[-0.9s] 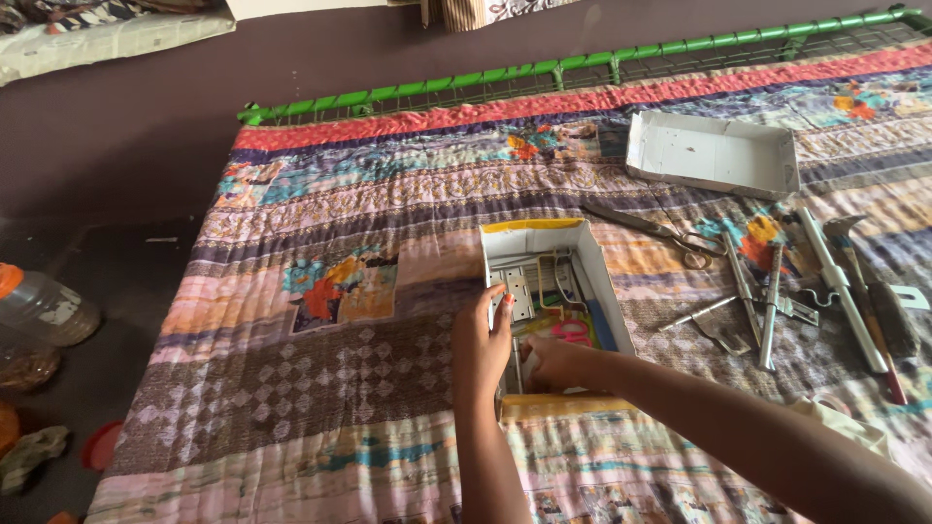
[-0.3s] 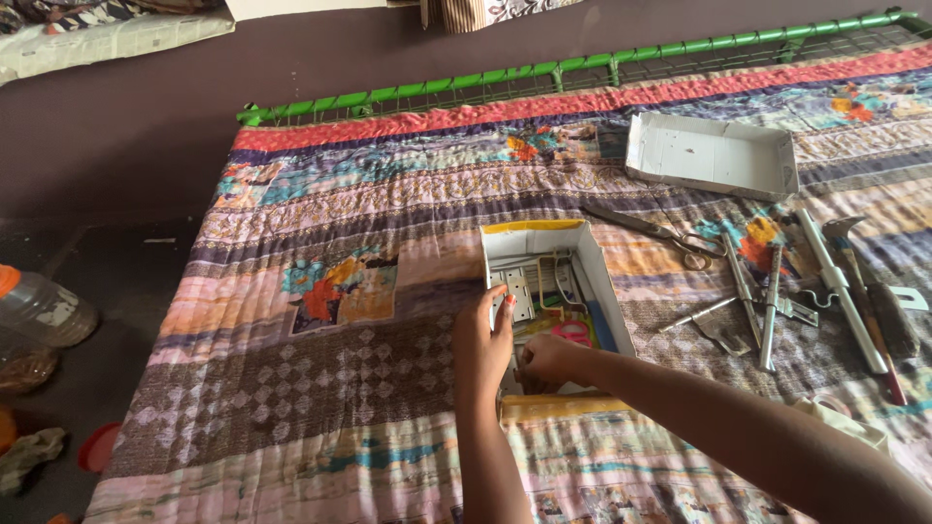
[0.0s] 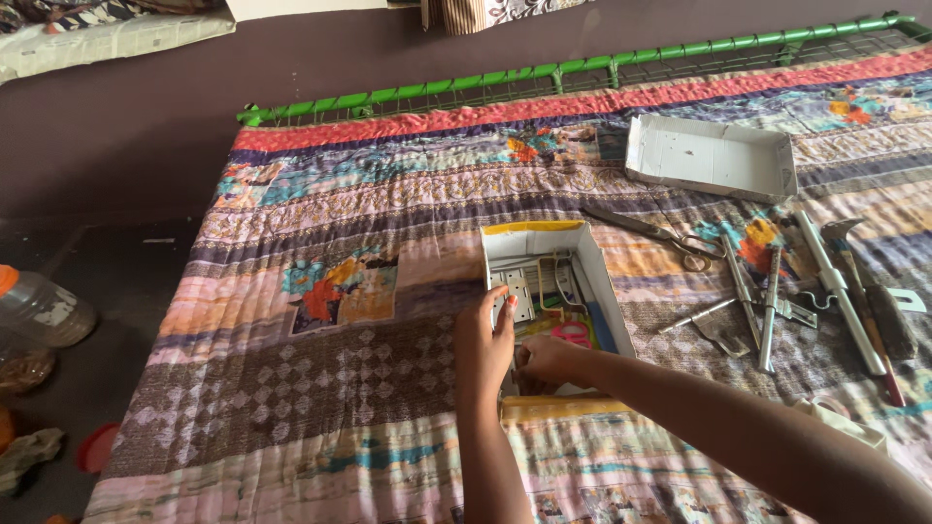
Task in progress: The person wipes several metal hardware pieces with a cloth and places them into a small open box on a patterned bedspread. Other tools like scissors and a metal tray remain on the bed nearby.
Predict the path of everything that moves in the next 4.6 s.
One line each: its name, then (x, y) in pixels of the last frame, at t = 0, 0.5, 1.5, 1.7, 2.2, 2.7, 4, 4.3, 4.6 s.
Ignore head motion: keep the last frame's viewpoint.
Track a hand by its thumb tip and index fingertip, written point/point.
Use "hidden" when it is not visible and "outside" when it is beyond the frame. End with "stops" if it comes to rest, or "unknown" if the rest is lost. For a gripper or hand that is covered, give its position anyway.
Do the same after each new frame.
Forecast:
steel hinge: hidden hidden (505, 306) (504, 305) (505, 300) (534, 363) stops
left hand: (513, 297)/(504, 289) (507, 297)/(503, 287) (485, 284)/(472, 278) (484, 284)/(472, 277) (484, 284)/(471, 281) (489, 282)/(471, 277) (500, 285)/(475, 276) stops
right hand: (517, 375)/(525, 376) (515, 302)/(518, 296) (518, 332)/(498, 274) (516, 332)/(494, 270) (517, 330)/(492, 263) (569, 396)/(519, 334) (533, 324)/(505, 261) stops

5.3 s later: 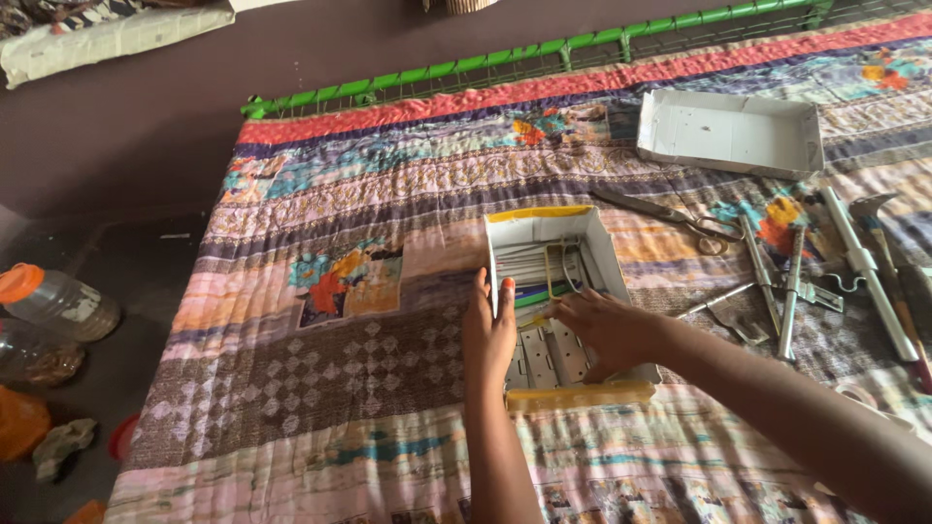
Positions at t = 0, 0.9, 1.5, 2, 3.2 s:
left hand: (510, 280)/(481, 271) (512, 279)/(483, 269) (516, 279)/(482, 267) (564, 282)/(528, 248) (703, 313)/(697, 294)
right hand: (592, 388)/(550, 308) (579, 385)/(541, 332) (568, 381)/(534, 331) (704, 332)/(704, 315) (827, 294)/(825, 278)

